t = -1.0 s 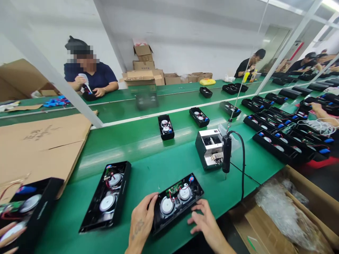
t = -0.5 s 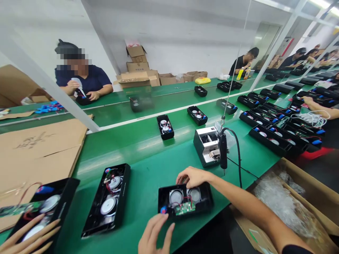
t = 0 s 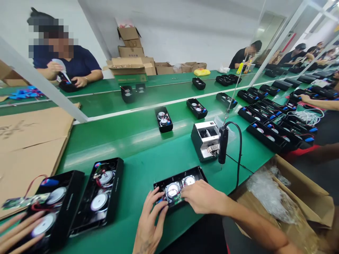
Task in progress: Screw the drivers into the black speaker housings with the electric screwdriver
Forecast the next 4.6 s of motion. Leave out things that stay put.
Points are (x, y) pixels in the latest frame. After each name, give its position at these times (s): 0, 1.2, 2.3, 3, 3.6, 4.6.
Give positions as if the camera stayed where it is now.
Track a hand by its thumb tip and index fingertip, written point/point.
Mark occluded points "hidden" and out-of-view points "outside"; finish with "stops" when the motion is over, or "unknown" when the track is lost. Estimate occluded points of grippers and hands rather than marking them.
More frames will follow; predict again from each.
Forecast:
black speaker housing with two drivers: (180, 189) (182, 190) (180, 180) (181, 181) (184, 189) (182, 184)
left hand: (163, 208)/(166, 204) (169, 207)/(176, 201) (174, 195)/(165, 192) (175, 195)/(171, 192) (177, 209)/(174, 205) (178, 198)/(176, 198)
right hand: (188, 201)/(184, 205) (188, 202)/(185, 207) (180, 190)/(171, 184) (176, 193)/(169, 187) (218, 145)/(226, 138) (212, 145)/(216, 142)

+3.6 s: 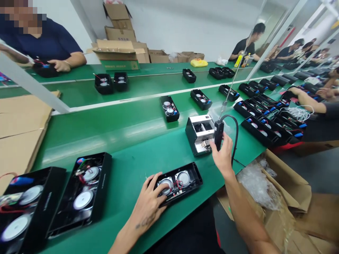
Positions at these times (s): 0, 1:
left hand: (169, 204)/(166, 200) (170, 193)/(168, 193)
right hand: (213, 140)/(221, 133) (207, 140)/(211, 137)

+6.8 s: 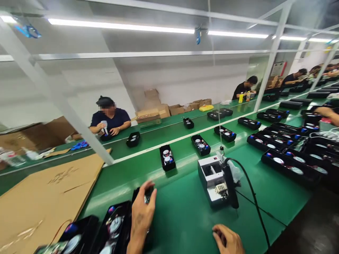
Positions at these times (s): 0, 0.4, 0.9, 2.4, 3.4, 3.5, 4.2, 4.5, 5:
black speaker housing with two drivers: (140, 201) (144, 216) (149, 215) (177, 244) (178, 243) (178, 238) (173, 237) (173, 238) (174, 241)
left hand: (153, 188)/(149, 181) (142, 247)/(151, 230) (155, 239)/(163, 243) outside outside outside (173, 253)/(168, 253) outside outside/(170, 253)
right hand: (214, 233)/(212, 234) (185, 234)/(182, 225) (168, 208)/(164, 186) outside outside outside (178, 251)/(168, 240) (178, 251)/(167, 240) (177, 253)/(169, 243)

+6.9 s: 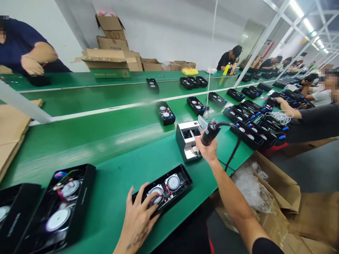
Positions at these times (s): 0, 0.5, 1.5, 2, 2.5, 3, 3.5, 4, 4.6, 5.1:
black hanging electric screwdriver: (208, 136) (213, 175) (233, 144) (232, 132) (207, 145) (209, 176) (205, 176) (204, 184) (223, 140) (216, 148)
left hand: (161, 209)/(159, 208) (158, 207)/(159, 208) (162, 208)/(158, 209) (158, 205)/(158, 207) (161, 206)/(158, 208) (161, 207)/(159, 207) (161, 208)/(160, 207) (160, 207)/(159, 208) (160, 203)/(160, 204) (163, 201)/(162, 203)
right hand: (194, 138)/(199, 137) (191, 177)/(198, 167) (217, 144)/(222, 140) (216, 128)/(223, 126) (194, 148)/(200, 143) (188, 178)/(195, 170) (182, 179)/(189, 171) (177, 187)/(185, 181) (207, 136)/(215, 135) (199, 148)/(204, 143)

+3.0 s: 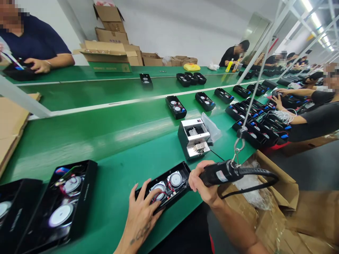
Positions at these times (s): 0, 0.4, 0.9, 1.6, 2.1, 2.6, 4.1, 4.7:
black hanging electric screwdriver: (215, 174) (211, 174) (209, 182) (229, 137) (221, 145) (208, 139) (212, 155) hidden
left hand: (164, 203)/(162, 203) (163, 204)/(162, 203) (162, 203)/(162, 204) (162, 199)/(162, 200) (165, 197)/(165, 199) (165, 198)/(164, 199) (167, 199)/(165, 200) (168, 199)/(168, 197)
right hand: (193, 176)/(200, 168) (187, 177)/(194, 169) (182, 184)/(189, 179) (212, 133)/(221, 132) (204, 146)/(209, 140) (194, 145)/(200, 141) (192, 163)/(196, 154) unknown

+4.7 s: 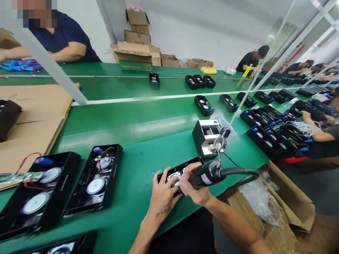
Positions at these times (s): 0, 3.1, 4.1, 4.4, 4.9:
black speaker housing with two drivers: (179, 178) (177, 105) stops
black speaker housing with two drivers: (97, 179) (103, 178) (176, 179) (176, 180) (178, 178)
left hand: (181, 190)/(181, 187) (117, 190)/(119, 177) (162, 198)/(167, 195) (168, 198)/(170, 190) (166, 196)/(172, 190)

